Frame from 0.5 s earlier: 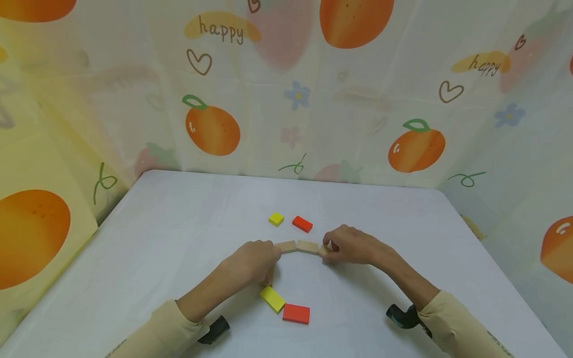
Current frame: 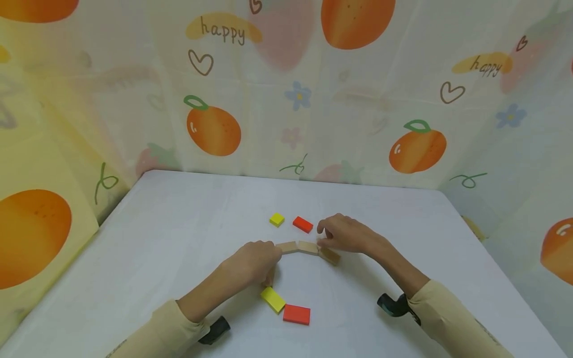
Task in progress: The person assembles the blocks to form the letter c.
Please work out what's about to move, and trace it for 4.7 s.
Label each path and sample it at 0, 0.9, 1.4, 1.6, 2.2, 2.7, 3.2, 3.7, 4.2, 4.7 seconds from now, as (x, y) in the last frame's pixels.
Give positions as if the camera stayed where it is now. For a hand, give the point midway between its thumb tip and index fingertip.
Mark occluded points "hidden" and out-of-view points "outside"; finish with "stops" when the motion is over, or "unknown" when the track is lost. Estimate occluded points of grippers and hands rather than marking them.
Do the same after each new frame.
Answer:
red rectangular block: (303, 225) (303, 224) (305, 224) (309, 223) (322, 234) (325, 269) (324, 310) (323, 317) stops
right hand: (312, 240) (296, 226) (299, 225) (302, 225) (316, 238) (321, 270) (320, 307) (317, 316) (319, 315) (321, 273)

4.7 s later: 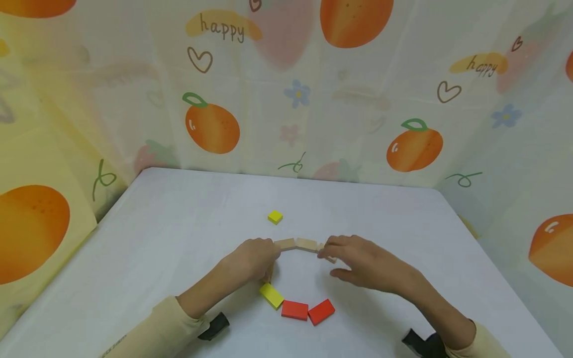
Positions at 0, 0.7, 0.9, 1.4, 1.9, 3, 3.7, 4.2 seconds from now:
small yellow square block: (275, 217) (275, 217) (275, 217) (277, 218) (281, 216) (334, 277) (343, 302) (342, 304)
right hand: (319, 269) (290, 221) (280, 219) (273, 220) (276, 219) (325, 281) (334, 306) (334, 308)

